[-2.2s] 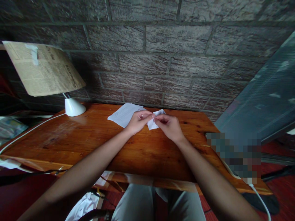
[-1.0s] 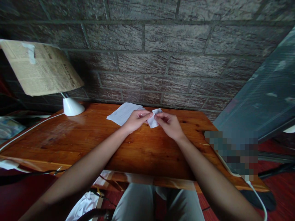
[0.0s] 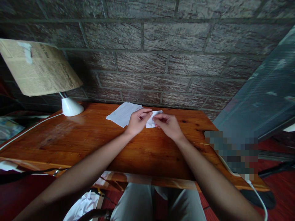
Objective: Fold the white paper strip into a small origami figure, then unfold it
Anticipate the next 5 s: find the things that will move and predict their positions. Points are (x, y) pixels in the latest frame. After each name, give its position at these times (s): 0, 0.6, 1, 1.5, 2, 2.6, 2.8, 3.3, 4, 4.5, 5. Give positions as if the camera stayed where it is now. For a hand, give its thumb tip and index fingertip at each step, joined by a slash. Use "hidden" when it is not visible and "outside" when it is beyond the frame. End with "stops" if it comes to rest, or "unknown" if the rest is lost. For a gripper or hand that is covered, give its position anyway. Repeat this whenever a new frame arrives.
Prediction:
folded white paper: (153, 120) (154, 118) (153, 117) (152, 118) (157, 127) (158, 129) (158, 127) stops
left hand: (154, 113)/(153, 112) (154, 113)/(155, 114) (153, 112)/(154, 114) (153, 112)/(153, 114) (155, 116)/(155, 118) (155, 115)/(152, 117) (153, 114)/(153, 116) (155, 116)/(155, 115) (155, 115)/(154, 115) (153, 112)/(153, 113) (157, 118)/(154, 111)
right hand: (153, 119)/(152, 120) (153, 118)/(153, 119) (153, 118)/(152, 119) (152, 117)/(152, 119) (156, 117)/(152, 117) (153, 119)/(153, 115) (154, 118)/(155, 113) (154, 117)/(156, 112) (156, 116)/(158, 111) (157, 114)/(158, 112) (159, 111)/(161, 110)

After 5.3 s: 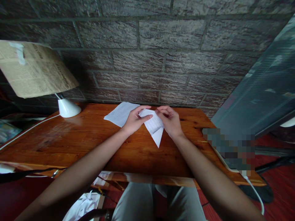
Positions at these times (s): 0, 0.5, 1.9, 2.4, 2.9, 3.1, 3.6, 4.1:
folded white paper: (154, 125) (147, 123) (146, 125) (147, 128) (148, 128) (148, 125) (150, 127) (153, 128)
right hand: (156, 110)/(157, 110) (155, 112)/(154, 110) (153, 114)/(151, 112) (153, 115)/(150, 111) (155, 115)/(149, 110) (154, 115)/(150, 110) (154, 113)/(151, 110) (154, 113)/(153, 108)

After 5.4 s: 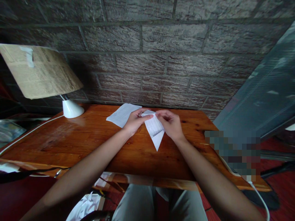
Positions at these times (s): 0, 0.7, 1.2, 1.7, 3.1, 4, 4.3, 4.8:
folded white paper: (155, 128) (153, 126) (148, 120) (149, 120) (148, 122) (148, 123) (148, 123) (148, 119)

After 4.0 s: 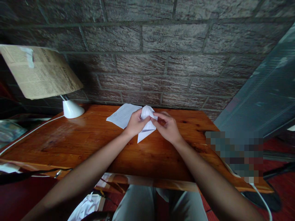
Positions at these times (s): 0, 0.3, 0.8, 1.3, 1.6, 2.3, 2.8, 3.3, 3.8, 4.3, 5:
folded white paper: (147, 123) (148, 123) (148, 119) (151, 121) (151, 124) (153, 129) (155, 129) (159, 130) (153, 117) (151, 122) (153, 121)
left hand: (153, 117)/(151, 113) (153, 117)/(152, 115) (153, 113)/(151, 114) (154, 116)/(150, 103) (141, 103)/(149, 108) (150, 112)/(152, 111) (151, 115)/(153, 111) (153, 119)/(153, 115) (153, 115)/(152, 112) (154, 115)/(152, 115) (154, 117)/(155, 118)
right hand: (153, 119)/(151, 115) (154, 118)/(150, 115) (155, 115)/(155, 114) (157, 114)/(156, 115) (157, 114)/(156, 115) (156, 116)/(155, 117) (157, 115)/(155, 115) (158, 113)/(155, 114) (155, 115)/(153, 115) (154, 118)/(152, 117) (149, 122)/(149, 124)

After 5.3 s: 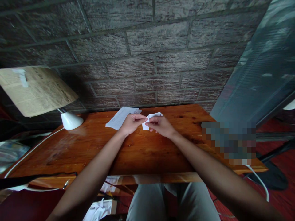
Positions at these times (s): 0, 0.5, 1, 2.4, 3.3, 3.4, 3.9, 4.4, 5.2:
folded white paper: (150, 120) (155, 120) (154, 119) (153, 118) stops
left hand: (149, 119)/(149, 119) (151, 120)/(150, 120) (151, 120)/(149, 120) (150, 119)/(148, 117) (148, 116)/(146, 112) stops
right hand: (145, 123)/(146, 125) (145, 123)/(148, 126) (146, 124)/(147, 127) (146, 122)/(147, 123) (147, 119)/(147, 121) (147, 118)/(148, 120) (150, 115)/(149, 117) (149, 117)/(148, 117) (146, 120)/(145, 121)

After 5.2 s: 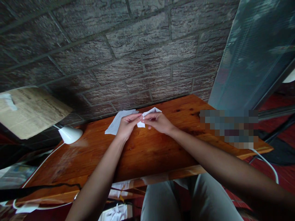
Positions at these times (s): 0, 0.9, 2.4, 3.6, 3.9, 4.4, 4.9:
folded white paper: (147, 116) (149, 114) (140, 111) (149, 107) (148, 107) (149, 109) (149, 120)
left hand: (143, 117)/(142, 114) (142, 115)/(141, 114) (140, 114)/(138, 114) (145, 117)/(146, 113) (145, 117)/(147, 113) (149, 123)/(149, 115) (146, 120)/(148, 114)
right hand: (141, 121)/(141, 122) (142, 120)/(142, 122) (142, 120)/(143, 118) (145, 115)/(141, 114) stops

